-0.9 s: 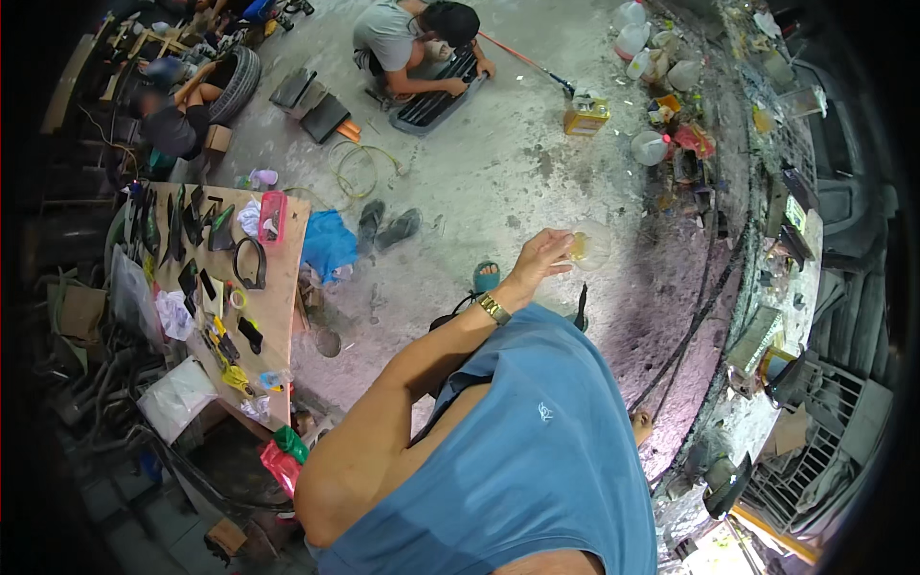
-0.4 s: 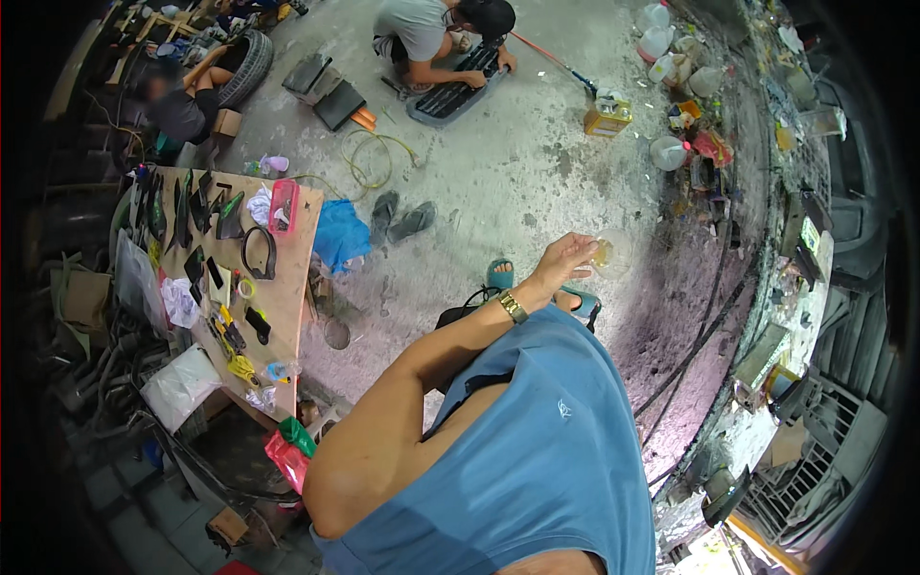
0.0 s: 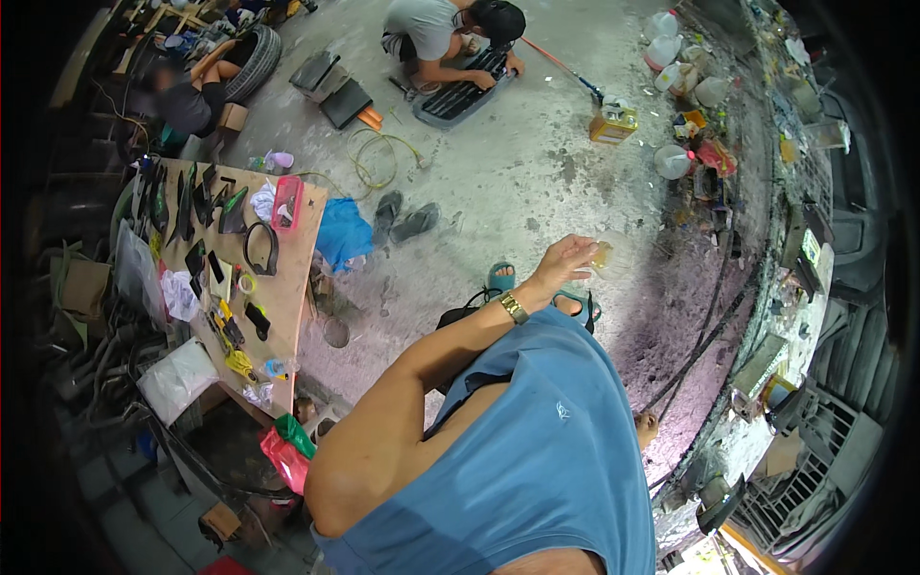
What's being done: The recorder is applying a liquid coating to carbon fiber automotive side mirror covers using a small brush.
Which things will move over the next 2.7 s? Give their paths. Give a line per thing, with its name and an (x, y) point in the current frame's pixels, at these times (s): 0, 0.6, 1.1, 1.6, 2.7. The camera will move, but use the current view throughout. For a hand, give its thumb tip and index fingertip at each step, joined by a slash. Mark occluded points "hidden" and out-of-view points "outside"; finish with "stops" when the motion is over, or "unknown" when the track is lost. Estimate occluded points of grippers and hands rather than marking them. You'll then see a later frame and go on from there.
right hand: (649, 411)/(647, 410) (627, 421)/(626, 419) stops

